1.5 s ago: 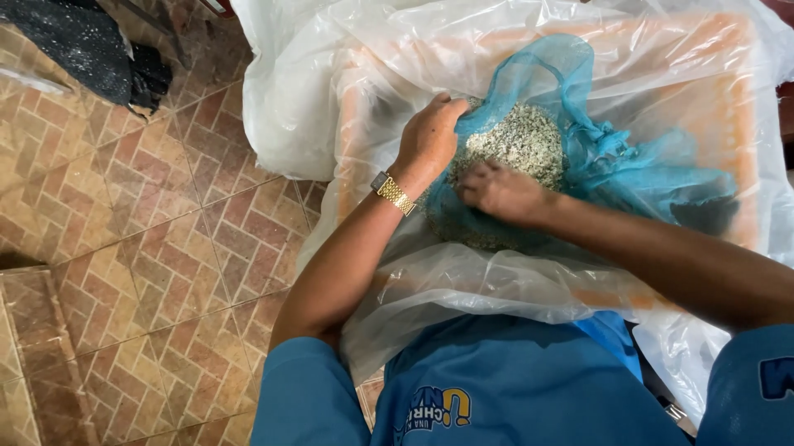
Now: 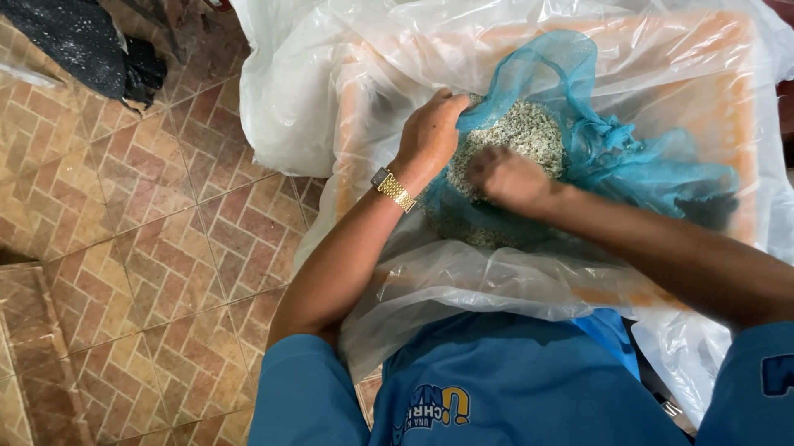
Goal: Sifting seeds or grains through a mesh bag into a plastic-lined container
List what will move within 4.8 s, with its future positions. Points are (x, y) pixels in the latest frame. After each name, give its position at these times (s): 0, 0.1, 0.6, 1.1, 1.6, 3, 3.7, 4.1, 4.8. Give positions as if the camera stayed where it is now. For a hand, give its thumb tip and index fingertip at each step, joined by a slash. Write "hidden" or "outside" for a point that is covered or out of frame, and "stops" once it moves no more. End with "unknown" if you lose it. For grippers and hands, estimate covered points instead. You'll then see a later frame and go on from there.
right hand: (495, 161)/(500, 160) (488, 167)/(488, 168) (489, 149)/(497, 141) (470, 209)/(465, 196) (486, 147)/(496, 138) (481, 178)/(496, 153) (501, 144)/(504, 139) (499, 137)/(504, 133) (471, 197)/(466, 191)

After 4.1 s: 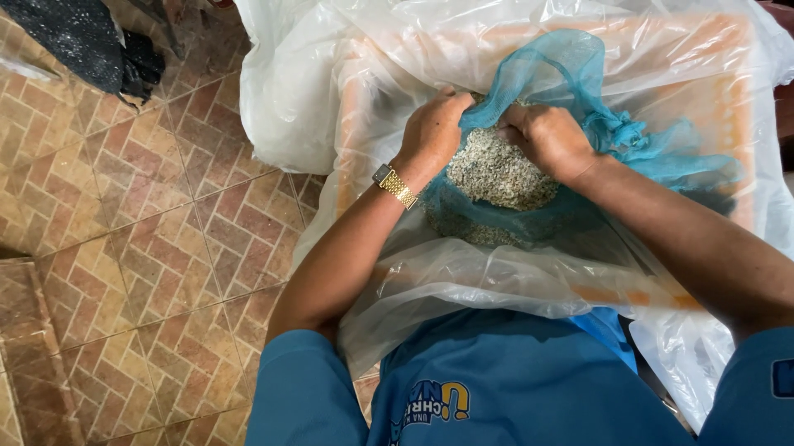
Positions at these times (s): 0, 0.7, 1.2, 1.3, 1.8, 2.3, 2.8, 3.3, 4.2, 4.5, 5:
left hand: (458, 124)/(471, 100) (456, 126)/(469, 100) (457, 122)/(471, 98) (457, 122)/(471, 98) (459, 126)/(473, 103) (457, 127)/(471, 104) (457, 121)/(471, 98) (458, 119)/(470, 97) (443, 119)/(468, 119) stops
right hand: (499, 133)/(505, 130) (471, 194)/(466, 188) (490, 146)/(491, 135) (489, 143)/(494, 135) (502, 140)/(507, 132) (475, 190)/(469, 182) (482, 154)/(480, 148) (489, 141)/(495, 134) (496, 154)/(487, 165) (492, 142)/(488, 136) (490, 139)/(505, 132)

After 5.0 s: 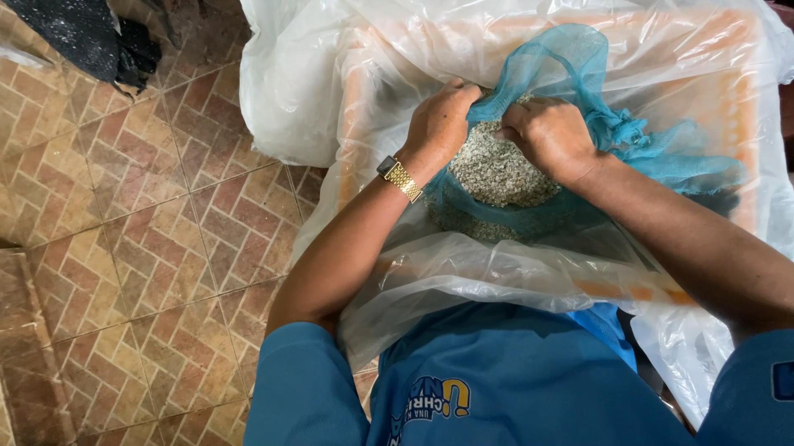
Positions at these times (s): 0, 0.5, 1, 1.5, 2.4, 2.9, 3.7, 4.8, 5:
left hand: (448, 112)/(472, 112) (449, 112)/(475, 109) (442, 115)/(469, 116) (446, 110)/(472, 111) (464, 116)/(478, 92) (461, 120)/(475, 93) (462, 115)/(475, 91) (448, 115)/(476, 109) (450, 116)/(476, 110)
right hand: (495, 133)/(510, 126) (489, 138)/(506, 130) (510, 161)/(501, 154) (494, 156)/(487, 163) (502, 138)/(512, 129) (482, 184)/(477, 175) (503, 135)/(506, 131) (499, 180)/(478, 177) (505, 148)/(488, 147)

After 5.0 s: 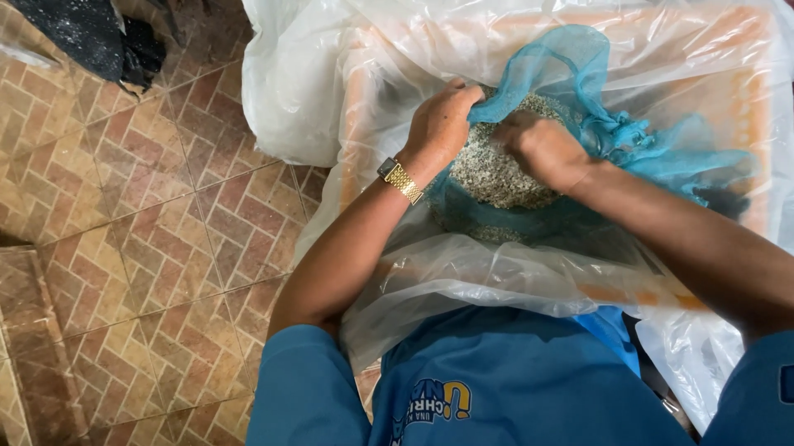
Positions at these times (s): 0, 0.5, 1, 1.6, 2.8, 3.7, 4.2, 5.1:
blue mesh bag of grains: (536, 144) (535, 144) (537, 144) (533, 144) (536, 144) (529, 144) (537, 145) (538, 122)
left hand: (451, 115)/(478, 109) (452, 112)/(477, 111) (450, 114)/(478, 110) (450, 112)/(477, 108) (447, 113)/(476, 111) (472, 122)/(467, 103) (483, 136)/(457, 130) (450, 137)/(451, 134)
right hand: (508, 148)/(491, 147) (508, 133)/(504, 128) (503, 145)/(502, 137) (505, 152)/(514, 157) (502, 146)/(502, 138) (591, 205)/(567, 106) (612, 209)/(589, 132) (636, 138)/(625, 87)

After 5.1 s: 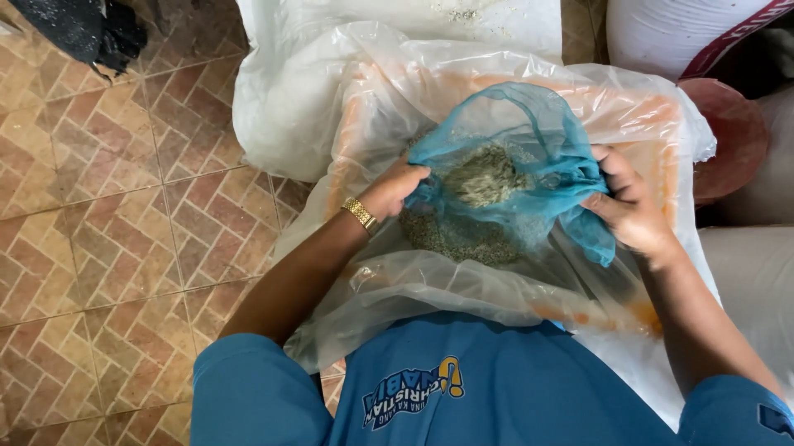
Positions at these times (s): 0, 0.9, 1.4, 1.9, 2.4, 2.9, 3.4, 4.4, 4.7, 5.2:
blue mesh bag of grains: (506, 168) (506, 169) (514, 175) (512, 180) (510, 175) (502, 177) (517, 163) (487, 170) (504, 160) (520, 164)
left hand: (432, 169)/(433, 165) (429, 163)/(430, 155) (437, 201)/(428, 206) (456, 217)/(436, 187) (444, 173)/(447, 141) (437, 162)/(452, 157) (436, 168)/(455, 141) (456, 169)/(470, 124) (444, 174)/(452, 167) (446, 192)/(469, 174)
right hand: (579, 194)/(574, 153) (593, 188)/(590, 149) (599, 182)/(598, 146) (584, 194)/(579, 159) (577, 202)/(580, 160) (564, 208)/(559, 192) (596, 190)/(594, 178) (536, 189)/(536, 163) (569, 179)/(561, 165) (597, 173)/(596, 154)

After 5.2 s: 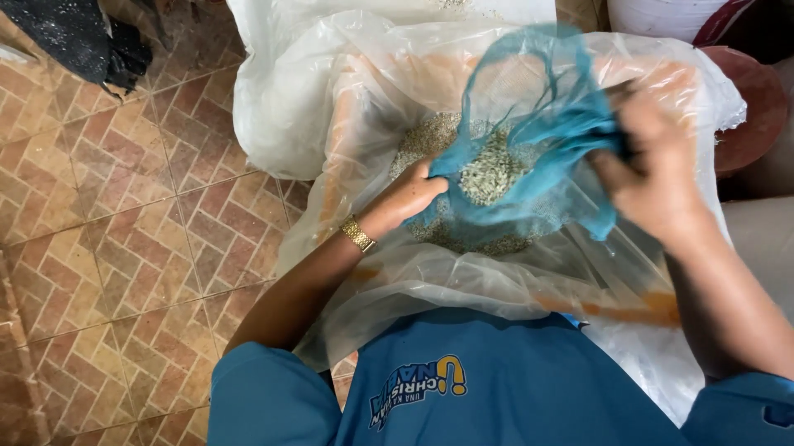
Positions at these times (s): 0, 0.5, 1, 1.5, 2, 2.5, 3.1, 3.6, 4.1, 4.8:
blue mesh bag of grains: (516, 151) (488, 171) (506, 146) (502, 151) (490, 165) (525, 147) (493, 159) (498, 155) (521, 158) (479, 157)
left hand: (443, 186)/(466, 165) (452, 172)/(469, 129) (438, 177)/(447, 144) (452, 169)/(449, 167) (449, 164)/(477, 134) (434, 182)/(451, 169) (459, 171)/(486, 149) (438, 169)/(454, 143) (448, 187)/(463, 179) (432, 151)/(456, 114)
right hand: (597, 155)/(593, 135) (544, 181)/(535, 153) (573, 149)/(578, 131) (567, 164)/(562, 144) (553, 177)/(544, 148) (613, 147)/(616, 144) (563, 166)/(552, 143) (572, 156)/(571, 156) (597, 151)/(591, 146) (551, 177)/(543, 151)

